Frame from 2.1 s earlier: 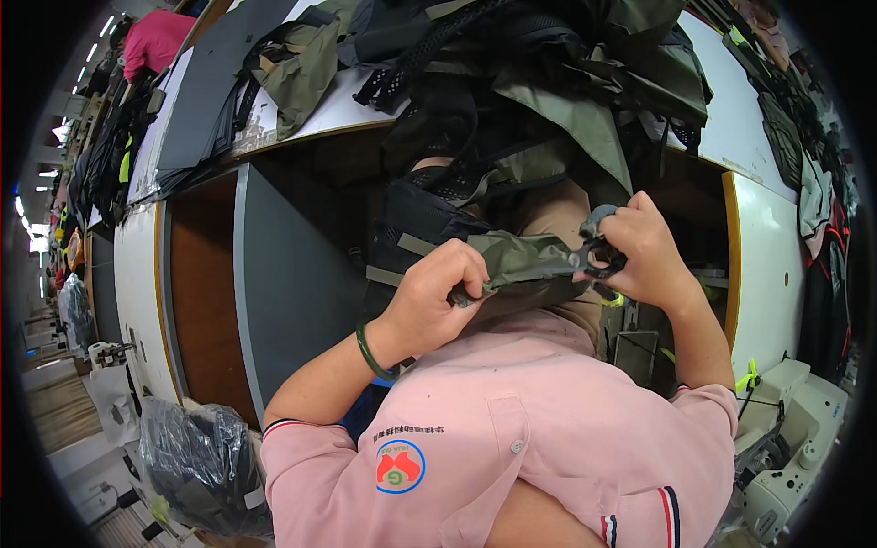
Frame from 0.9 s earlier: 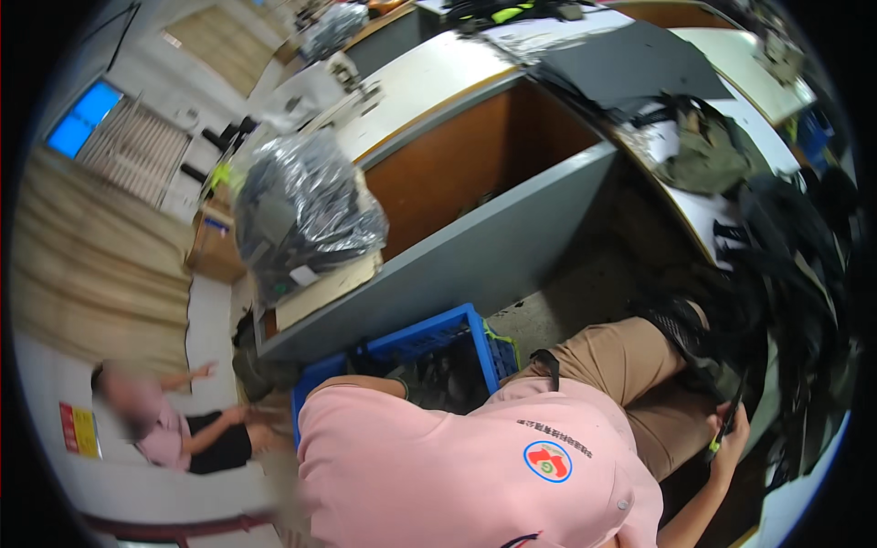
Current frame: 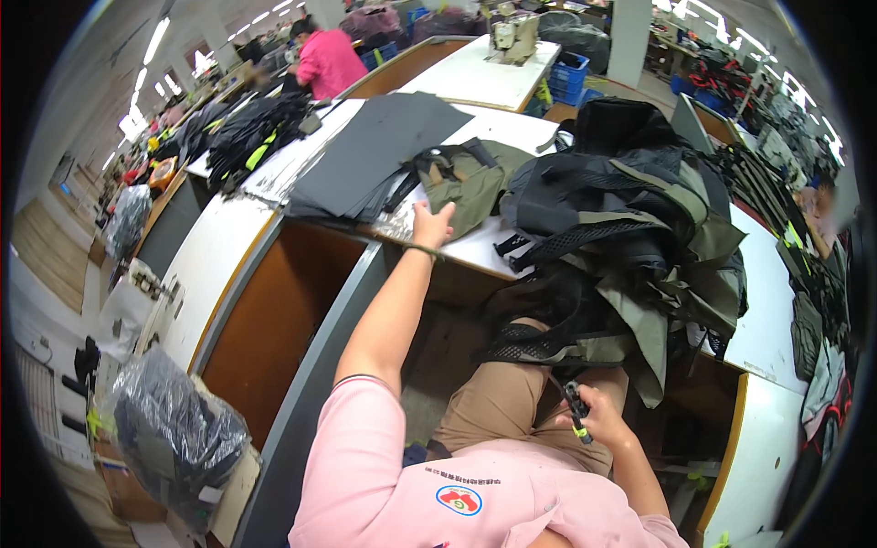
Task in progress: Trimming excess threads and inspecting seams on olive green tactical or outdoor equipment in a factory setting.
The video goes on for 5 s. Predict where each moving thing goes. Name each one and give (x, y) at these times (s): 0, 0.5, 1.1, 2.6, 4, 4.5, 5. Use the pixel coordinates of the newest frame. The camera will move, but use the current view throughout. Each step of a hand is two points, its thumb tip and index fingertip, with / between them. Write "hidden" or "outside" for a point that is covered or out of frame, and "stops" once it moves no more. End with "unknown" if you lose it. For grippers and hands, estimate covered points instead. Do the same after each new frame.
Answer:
black-handled scissors: (575, 406) (582, 409) (666, 298) (671, 343) (683, 429) (673, 431) (667, 427)
olive and black fabric bag: (463, 184) (417, 160) (513, 323) (586, 352) (621, 362) stops
left hand: (454, 209)/(430, 207) (331, 71)/(339, 75) (453, 151)/(521, 200) (565, 365)/(575, 356) (606, 410)/(618, 414) (606, 415)/(619, 421) (600, 414)/(619, 423)
right hand: (553, 425)/(572, 407) (561, 426)/(584, 416) (654, 291)/(620, 240) (639, 360)/(643, 350) (709, 435)/(726, 420) (698, 439)/(712, 421) (695, 423)/(706, 411)

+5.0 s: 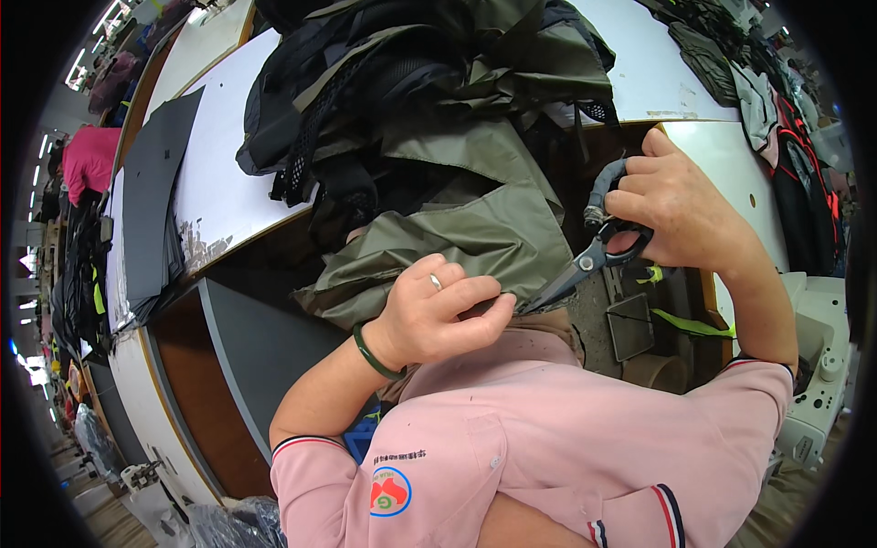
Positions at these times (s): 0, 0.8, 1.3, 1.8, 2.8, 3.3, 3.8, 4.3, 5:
black-handled scissors: (589, 262) (598, 259) (548, 208) (555, 183) (606, 203) (593, 227) (564, 237) (559, 237) (559, 225)
olive and black fabric bag: (452, 248) (452, 245) (442, 272) (455, 263) (457, 272) (466, 272) (459, 271) (458, 274) (455, 283)
left hand: (482, 303)/(509, 307) (480, 298)/(497, 294) (503, 270)/(501, 256) (487, 281)/(478, 247) (462, 279)/(441, 270) (484, 301)/(468, 288) (494, 304)/(475, 293) (492, 299)/(479, 288) (469, 259)/(466, 266)
right hand: (628, 238)/(634, 220) (622, 237)/(634, 214) (524, 256)/(535, 229) (527, 246)/(540, 224) (561, 251)/(574, 232) (575, 272)/(588, 229) (603, 252)/(615, 205) (602, 252)/(615, 214) (603, 227)/(617, 194)

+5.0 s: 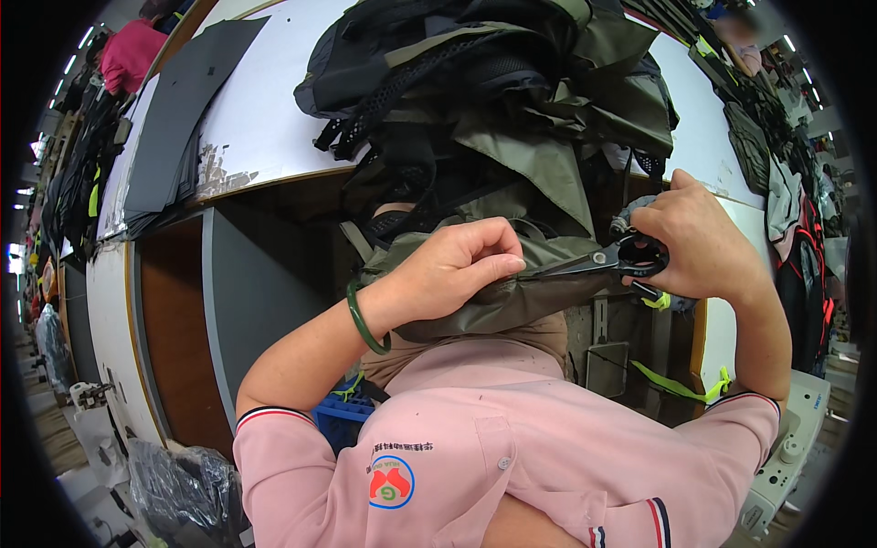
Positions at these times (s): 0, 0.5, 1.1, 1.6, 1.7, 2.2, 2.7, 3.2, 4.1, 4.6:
black-handled scissors: (604, 259) (597, 260) (614, 255) (602, 255) (608, 256) (619, 262) (563, 297) (556, 299) (577, 267) (580, 265)
olive and black fabric bag: (496, 285) (495, 289) (494, 290) (479, 275) (479, 276) (474, 273) (467, 275) (470, 279) (486, 305) (484, 306)
left hand: (517, 266)/(511, 272) (523, 271)/(514, 274) (515, 262)/(507, 275) (433, 295)/(428, 280) (428, 295)/(421, 280) (428, 321)/(433, 333) (437, 330)/(436, 341) (440, 327)/(439, 340) (467, 299)/(483, 287) (472, 304)/(491, 292)
right hand: (642, 272)/(664, 247) (638, 267)/(660, 246) (629, 295)/(647, 258) (577, 288)/(600, 257) (589, 284)/(603, 263) (599, 292)/(617, 274) (590, 306)/(611, 270) (585, 307)/(612, 276) (601, 298)/(628, 251) (606, 304)/(636, 262)

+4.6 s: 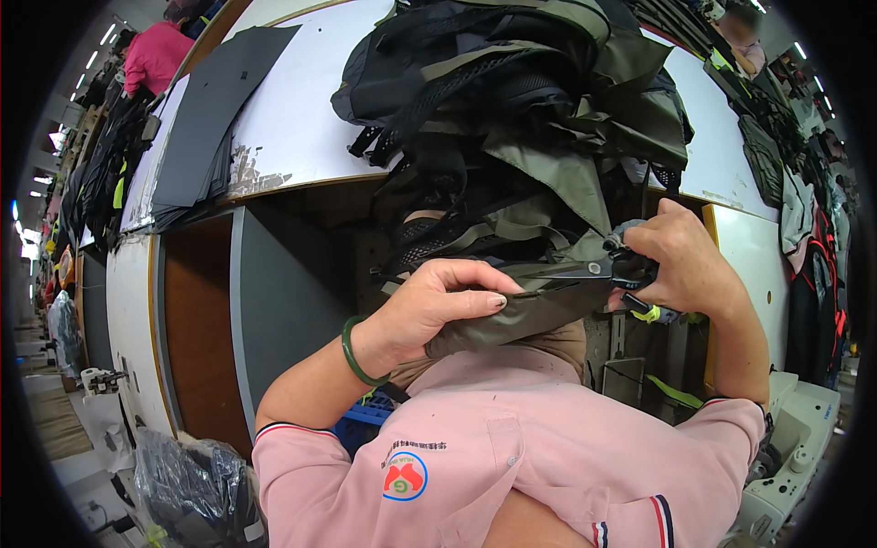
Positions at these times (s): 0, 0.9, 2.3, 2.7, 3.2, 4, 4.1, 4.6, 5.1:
black-handled scissors: (599, 270) (607, 257) (594, 246) (593, 251) (590, 250) (590, 254) (589, 254) (635, 254) (629, 271)
olive and black fabric bag: (510, 304) (519, 304) (525, 283) (529, 283) (529, 283) (528, 287) (528, 287) (530, 281) (529, 271)
left hand: (499, 302)/(516, 292) (506, 288)/(528, 277) (506, 288)/(503, 260) (515, 286)/(511, 255) (518, 284)/(515, 254) (518, 282)/(517, 252) (518, 283)/(516, 252) (502, 292)/(490, 277) (477, 302)/(472, 299)
right hand: (623, 307)/(651, 266) (640, 230)/(669, 222) (629, 241)/(649, 233) (634, 244)/(652, 239) (629, 245)/(647, 242) (636, 244)/(647, 240) (635, 243)/(645, 239) (613, 277)/(637, 257) (610, 292)/(631, 276)

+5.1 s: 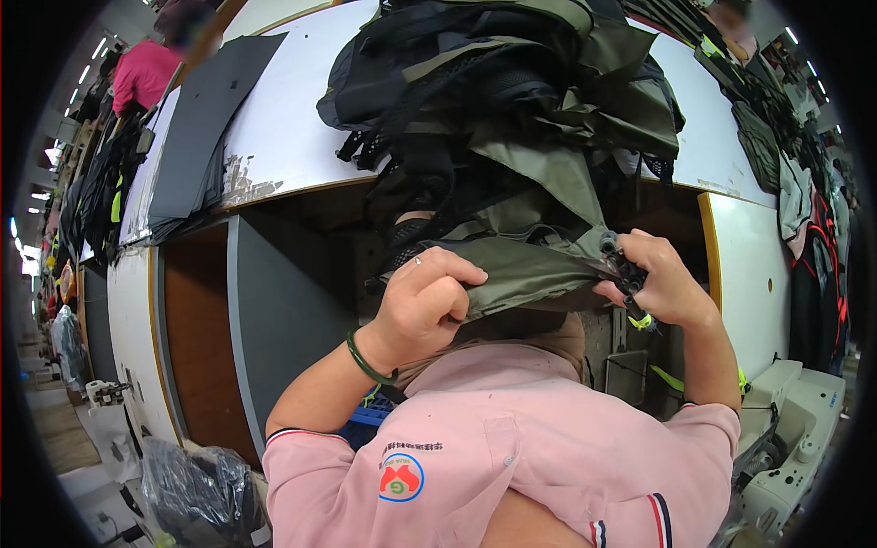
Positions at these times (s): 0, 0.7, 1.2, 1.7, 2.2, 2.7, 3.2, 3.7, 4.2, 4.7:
black-handled scissors: (621, 269) (607, 98) (521, 75) hidden hidden (666, 280) hidden (601, 112) (600, 172) (642, 186)
olive and black fabric bag: (518, 274) (347, 406) hidden hidden hidden hidden hidden hidden hidden hidden
olive and black fabric bag: (463, 73) (463, 73) (465, 74) outside (563, 119) (387, 124) (509, 110) (462, 237) (474, 273) (474, 291)
left hand: (467, 307)/(461, 305) (327, 480)/(332, 476) (369, 395)/(367, 384) (331, 54)/(355, 53) (632, 56)/outside (283, 52)/(288, 18) (302, 180)/(328, 147) (383, 280)/(378, 263) (456, 232)/(461, 204) (482, 225)/(477, 224)
right hand: (602, 290)/(624, 273) (576, 112)/(593, 105) (531, 99)/(549, 77) unknown

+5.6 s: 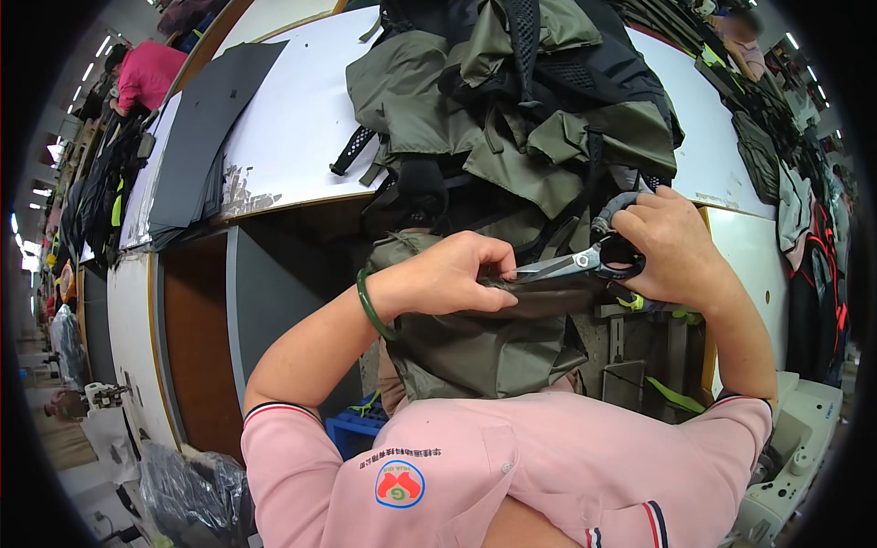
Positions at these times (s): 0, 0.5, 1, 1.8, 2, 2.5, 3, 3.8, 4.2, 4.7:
black-handled scissors: (586, 259) (585, 261) (575, 263) (575, 317) (587, 298) (580, 294) (582, 296) (618, 320) (626, 301) (606, 302)
left hand: (511, 304)/(499, 287) (513, 321)/(499, 305) (513, 322)/(498, 304) (498, 299)/(483, 289) (492, 305)/(476, 301) (497, 311)/(483, 311) (500, 312)/(487, 312) (482, 321)/(508, 323) (493, 308)/(515, 309) (426, 288)/(430, 277)
right hand: (619, 268)/(632, 238) (621, 248)/(631, 230) (612, 247)/(626, 233) (564, 344)/(583, 319) (590, 334)/(616, 292) (614, 286)/(626, 273) (613, 283)/(628, 274) (642, 323)/(659, 310) (605, 327)/(629, 305) (603, 316)/(625, 301)

